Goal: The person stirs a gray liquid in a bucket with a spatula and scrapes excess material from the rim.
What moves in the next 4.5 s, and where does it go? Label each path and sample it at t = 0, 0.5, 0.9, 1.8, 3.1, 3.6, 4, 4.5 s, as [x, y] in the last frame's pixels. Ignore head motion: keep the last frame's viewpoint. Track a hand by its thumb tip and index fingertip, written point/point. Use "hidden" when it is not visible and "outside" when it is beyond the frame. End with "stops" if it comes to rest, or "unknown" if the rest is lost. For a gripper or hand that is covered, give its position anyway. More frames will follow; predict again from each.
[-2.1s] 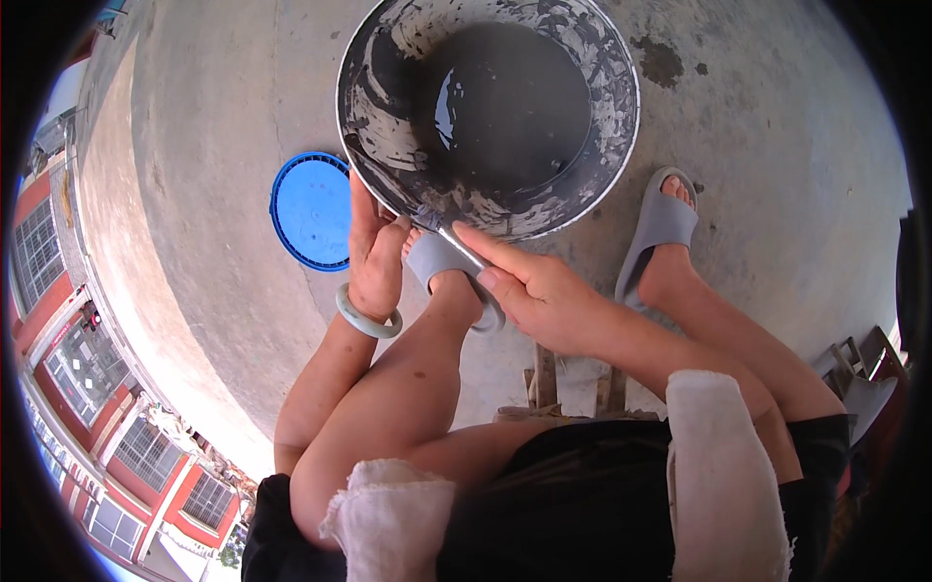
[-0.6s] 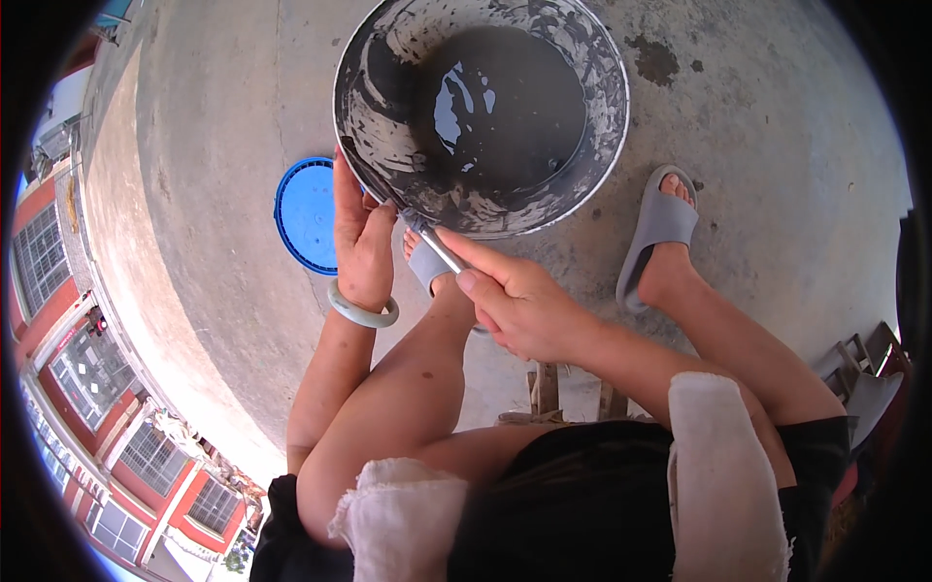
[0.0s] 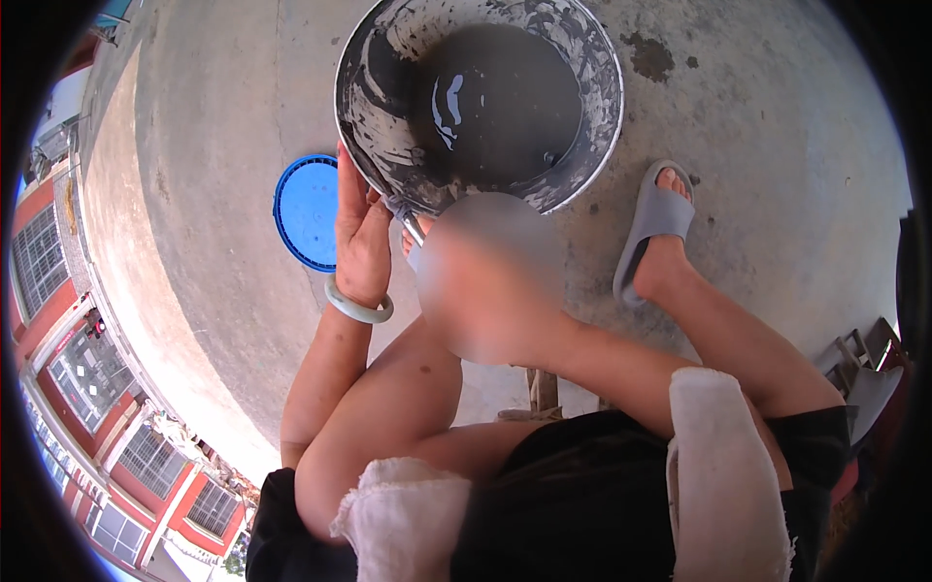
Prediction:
metal-handled spatula: [412, 226] [411, 208] [426, 202] [423, 215] [401, 210] [403, 209] [410, 208] [404, 217]
right hand: [450, 265]/[433, 222] [439, 249]/[425, 209] [462, 240]/[438, 210] [459, 251]/[436, 221] [434, 241]/[411, 210] [438, 249]/[415, 220] [440, 258]/[422, 220] [438, 262]/[418, 220]

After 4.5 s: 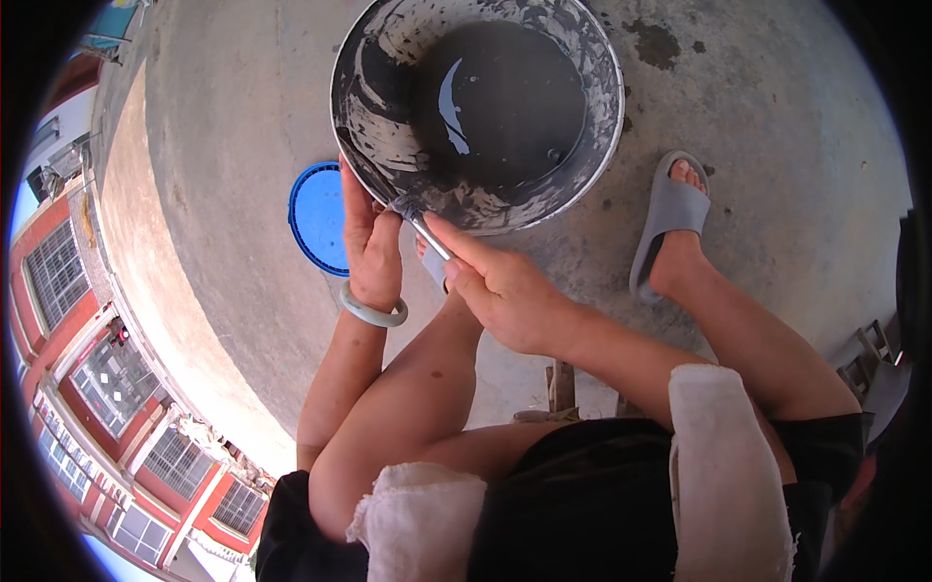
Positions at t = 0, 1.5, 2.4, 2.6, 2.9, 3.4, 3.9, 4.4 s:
metal-handled spatula: [418, 224] [402, 192] [416, 216] [393, 168] [422, 210] [407, 230] [429, 215] [418, 195]
right hand: [454, 270]/[433, 226] [429, 234]/[414, 187] [446, 259]/[428, 211] [427, 225]/[402, 178] [450, 261]/[428, 221] [448, 263]/[426, 240] [465, 259]/[445, 232] [455, 239]/[434, 218]

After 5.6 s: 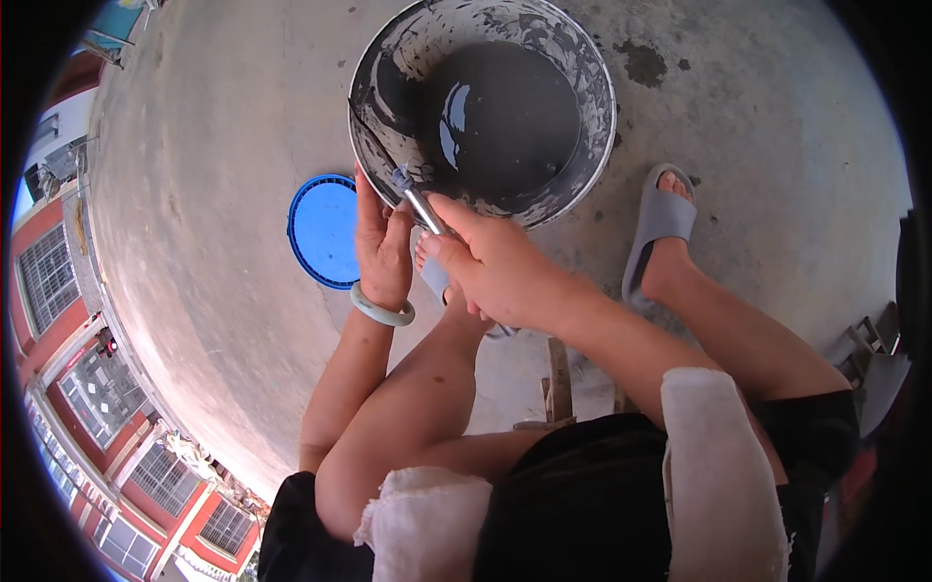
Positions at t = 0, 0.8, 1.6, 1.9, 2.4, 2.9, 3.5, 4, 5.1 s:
metal-handled spatula: [415, 199] [416, 226] [412, 224] [413, 225] [411, 216] [402, 212] [407, 215] [394, 208] [387, 208]
left hand: [400, 207]/[367, 159] [394, 208]/[360, 159] [394, 203]/[360, 161] [388, 207]/[357, 161] [388, 206]/[361, 159] [390, 205]/[363, 161] [388, 204]/[360, 160] [396, 202]/[359, 160] [348, 150]/[340, 120]
right hand: [437, 243]/[432, 232] [448, 271]/[430, 224] [434, 269]/[421, 215] [439, 268]/[421, 214] [431, 257]/[418, 206] [422, 253]/[411, 203] [427, 252]/[411, 212] [407, 250]/[400, 196] [404, 253]/[401, 206]

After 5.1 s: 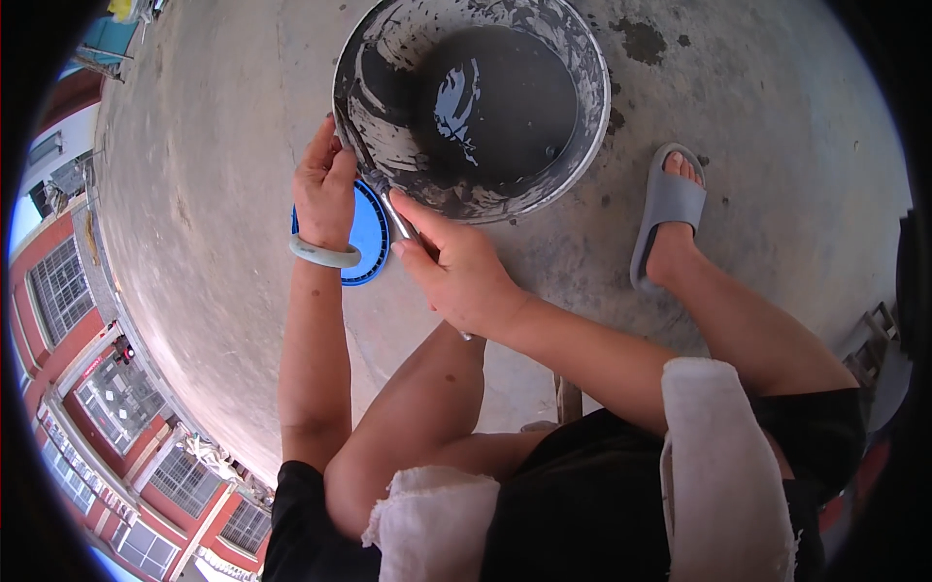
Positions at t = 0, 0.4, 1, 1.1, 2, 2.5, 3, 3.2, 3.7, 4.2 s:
metal-handled spatula: [387, 201] [391, 200] [394, 179] [397, 176] [391, 201] [398, 211] [385, 197] [388, 181] [401, 203] [392, 199]
right hand: [405, 246]/[402, 198] [399, 245]/[398, 193] [407, 217]/[397, 178] [417, 212]/[401, 177] [406, 248]/[399, 196] [411, 262]/[403, 207] [393, 242]/[390, 193] [404, 220]/[394, 180] [417, 241]/[406, 199] [402, 242]/[394, 196]

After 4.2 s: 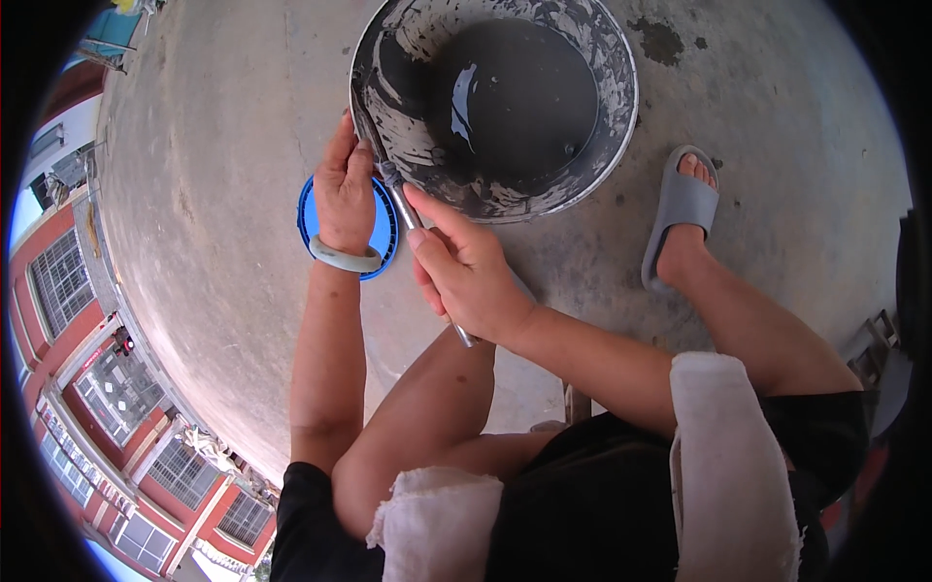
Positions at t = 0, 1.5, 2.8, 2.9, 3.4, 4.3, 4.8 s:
metal-handled spatula: [400, 195] [397, 182] [427, 218] [428, 223] [430, 200] [440, 217] [430, 210]
right hand: [411, 240]/[403, 192] [403, 229]/[398, 179] [452, 260]/[437, 210] [455, 266]/[438, 217] [454, 242]/[437, 197] [471, 256]/[446, 222] [454, 247]/[435, 213]

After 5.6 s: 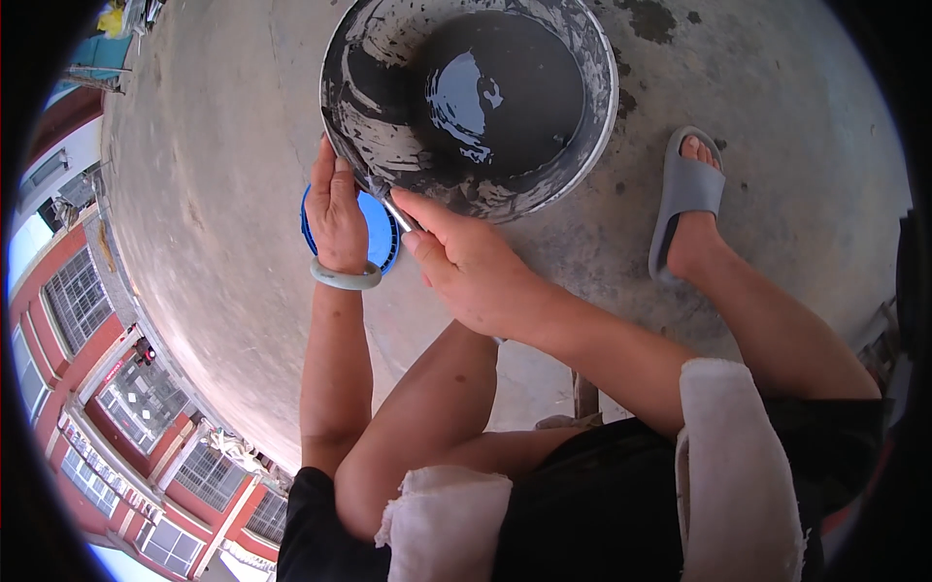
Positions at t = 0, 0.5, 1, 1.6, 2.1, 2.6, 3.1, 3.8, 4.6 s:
metal-handled spatula: [389, 205] [393, 214] [382, 205] [379, 198] [380, 202] [376, 192] [380, 185] [374, 197] [387, 219]
right hand: [413, 238]/[400, 192] [410, 243]/[398, 199] [395, 230]/[385, 189] [385, 227]/[380, 184] [389, 224]/[381, 177] [383, 221]/[373, 179] [384, 213]/[375, 175] [386, 223]/[376, 187] [401, 246]/[390, 208]

